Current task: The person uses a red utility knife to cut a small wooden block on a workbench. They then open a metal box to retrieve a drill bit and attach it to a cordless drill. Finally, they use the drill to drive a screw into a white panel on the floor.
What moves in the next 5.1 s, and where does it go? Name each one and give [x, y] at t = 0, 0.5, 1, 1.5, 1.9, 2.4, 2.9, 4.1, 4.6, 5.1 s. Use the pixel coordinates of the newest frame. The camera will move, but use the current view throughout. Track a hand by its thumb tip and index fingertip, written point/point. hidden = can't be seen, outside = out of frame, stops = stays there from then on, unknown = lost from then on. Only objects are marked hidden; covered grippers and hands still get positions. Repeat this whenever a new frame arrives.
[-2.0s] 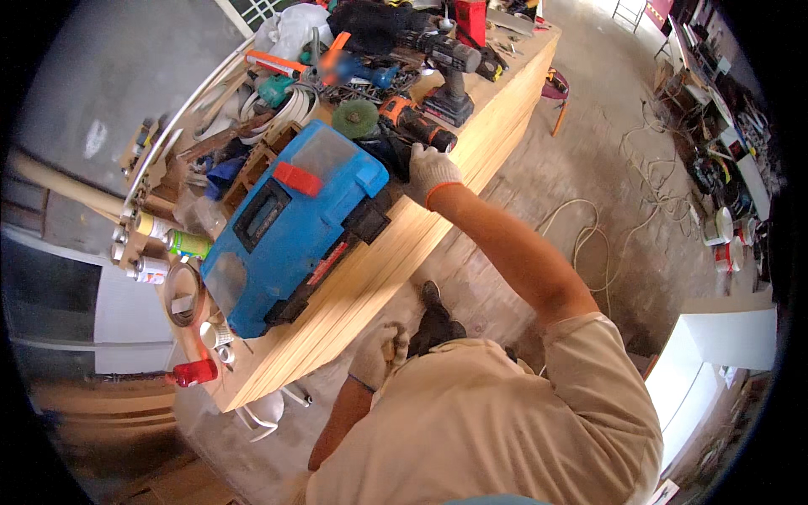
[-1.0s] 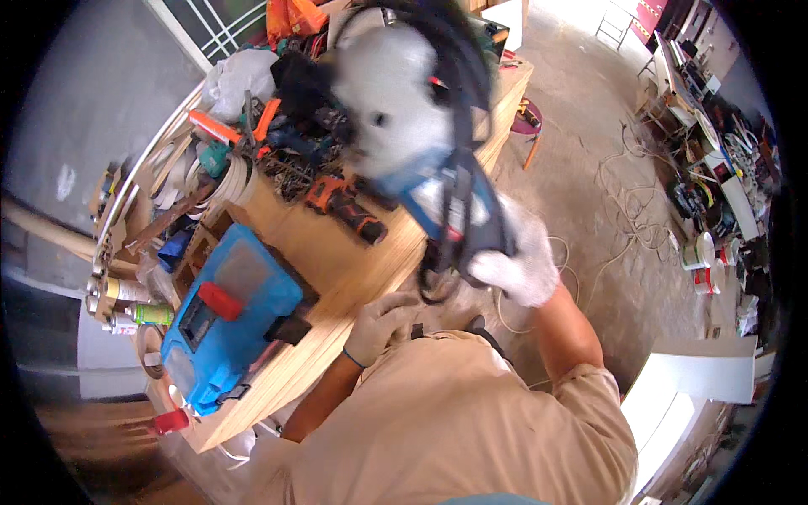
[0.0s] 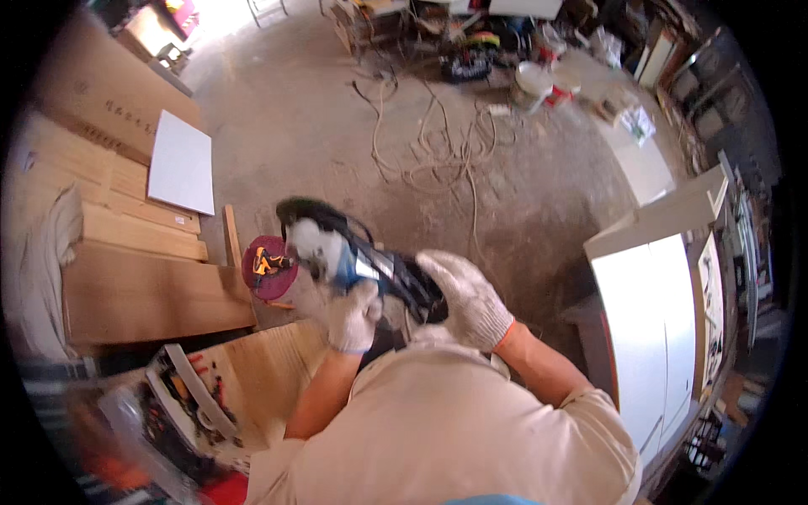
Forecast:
blue angle grinder with black cord: [356, 263] [376, 54] outside outside outside outside outside hidden hidden hidden
left hand: [366, 279]/[360, 275] [384, 80]/[378, 81] [346, 74]/[343, 81] [348, 70]/[346, 77] [387, 71]/[385, 80] [389, 71]/[392, 77] [407, 71]/[409, 79] [460, 153]/[462, 155] [449, 222]/[446, 218] [486, 445]/[481, 446]
right hand: [418, 333]/[423, 260] [404, 98]/[409, 71] outside outside outside outside outside [341, 167]/[340, 174] [316, 298]/[318, 298] outside

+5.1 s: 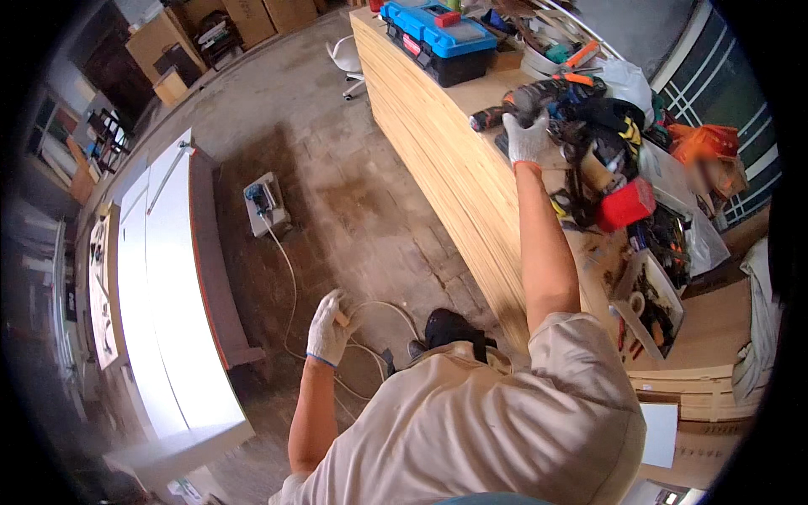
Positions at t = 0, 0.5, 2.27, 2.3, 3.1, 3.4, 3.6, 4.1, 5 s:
black and grey cordless drill: [533, 101] [514, 59] [203, 45] [202, 45] [171, 56] [168, 67] [167, 70] [150, 82] [140, 96]
small wooden block with drill bit: [341, 318] hidden [187, 60] [185, 60] [155, 71] [152, 83] [150, 85] [136, 95] [137, 104]
left hand: [336, 307]/[339, 299] [290, 170]/[289, 173] [189, 60]/[185, 55] [188, 60]/[183, 55] [153, 65]/[157, 63] [149, 75]/[151, 73] [147, 77]/[149, 76] [133, 84]/[134, 86] [131, 101]/[131, 106]
right hand: [506, 114]/[538, 106] [498, 69]/[499, 73] [207, 48]/[208, 49] [206, 48]/[206, 49] [174, 60]/[175, 61] [168, 70]/[167, 74] [164, 77]/[163, 82] [146, 91]/[146, 94] [142, 99]/[142, 101]

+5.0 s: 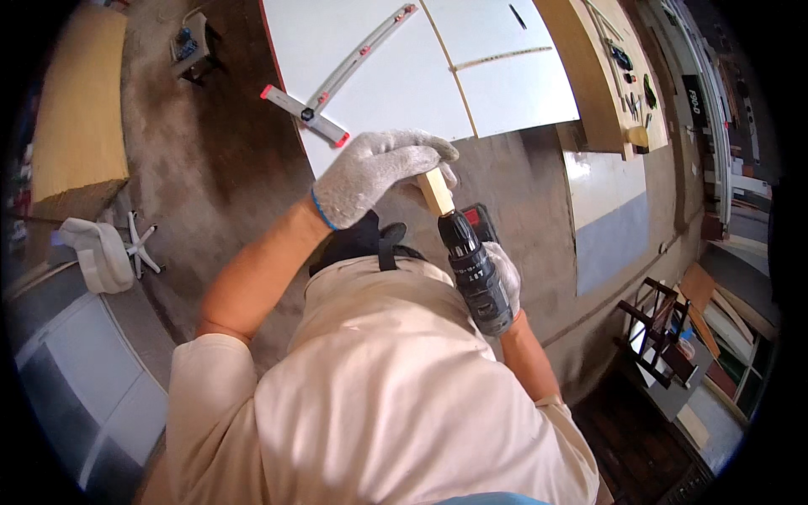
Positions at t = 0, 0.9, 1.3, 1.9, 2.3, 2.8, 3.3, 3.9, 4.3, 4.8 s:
black and grey cordless drill: [477, 278] [505, 147] [495, 138] [489, 135] [483, 138] [486, 135] [483, 135] [483, 136] [505, 134] [428, 146]
small wooden block with drill bit: [436, 191] [466, 137] [455, 138] [452, 140] [447, 143] [449, 141] [447, 141] [447, 141] [463, 136] [386, 158]
left hand: [425, 155]/[443, 149] [410, 182]/[409, 184] [414, 185]/[427, 164] [406, 146]/[413, 148] [404, 148]/[411, 150] [407, 147]/[414, 149] [406, 147]/[414, 146] [406, 147]/[415, 147] [408, 147]/[412, 152] [347, 169]/[355, 168]
right hand: [466, 264]/[466, 254] [498, 161]/[500, 159] [489, 152]/[491, 153] [486, 149]/[486, 149] [483, 151]/[483, 148] [486, 149]/[487, 147] [484, 150]/[484, 147] [482, 149]/[482, 147] [502, 150]/[501, 145] [429, 165]/[430, 163]

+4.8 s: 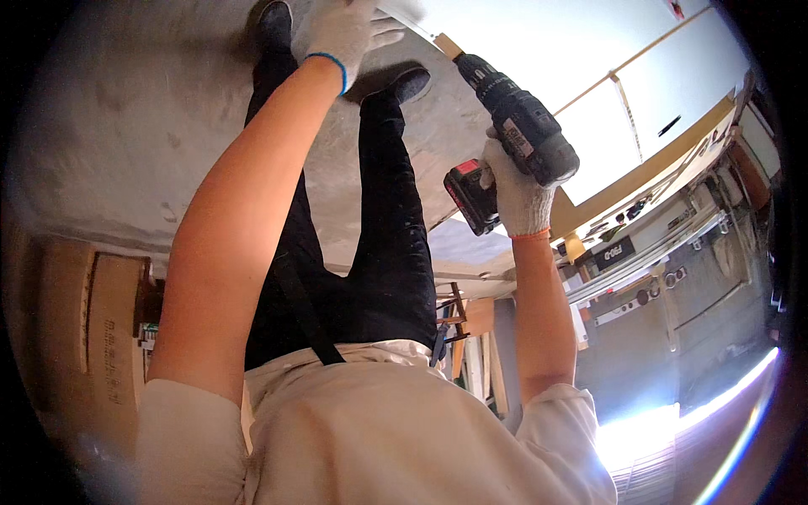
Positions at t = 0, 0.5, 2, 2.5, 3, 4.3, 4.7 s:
black and grey cordless drill: [523, 129] [524, 117] [510, 109] [509, 108] [551, 130] outside outside
small wooden block with drill bit: [448, 47] [446, 44] [441, 41] [438, 39] [459, 37] outside outside
right hand: [489, 146]/[490, 139] [490, 138]/[490, 132] [487, 137]/[493, 125] [482, 130]/[490, 128] [517, 154]/[524, 135] [387, 29]/[395, 20] [379, 30]/[392, 21]

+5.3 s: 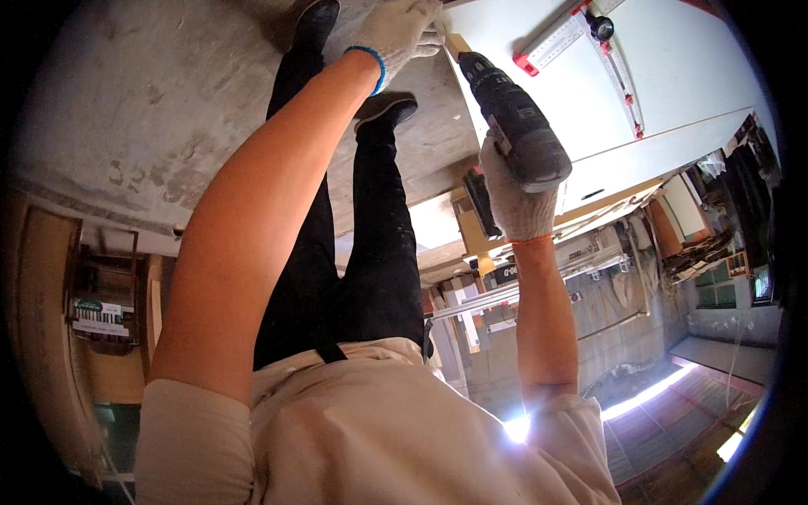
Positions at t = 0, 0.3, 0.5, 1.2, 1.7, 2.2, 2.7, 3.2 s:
black and grey cordless drill: [518, 126] [543, 120] [543, 119] [539, 122] [537, 125] [522, 123] [517, 122] [512, 121]
right hand: [487, 140]/[490, 133] [510, 141]/[505, 134] [512, 141]/[507, 133] [506, 142]/[501, 137] [505, 141]/[498, 147] [488, 145]/[495, 130] [485, 142]/[492, 128] [478, 137]/[485, 136]

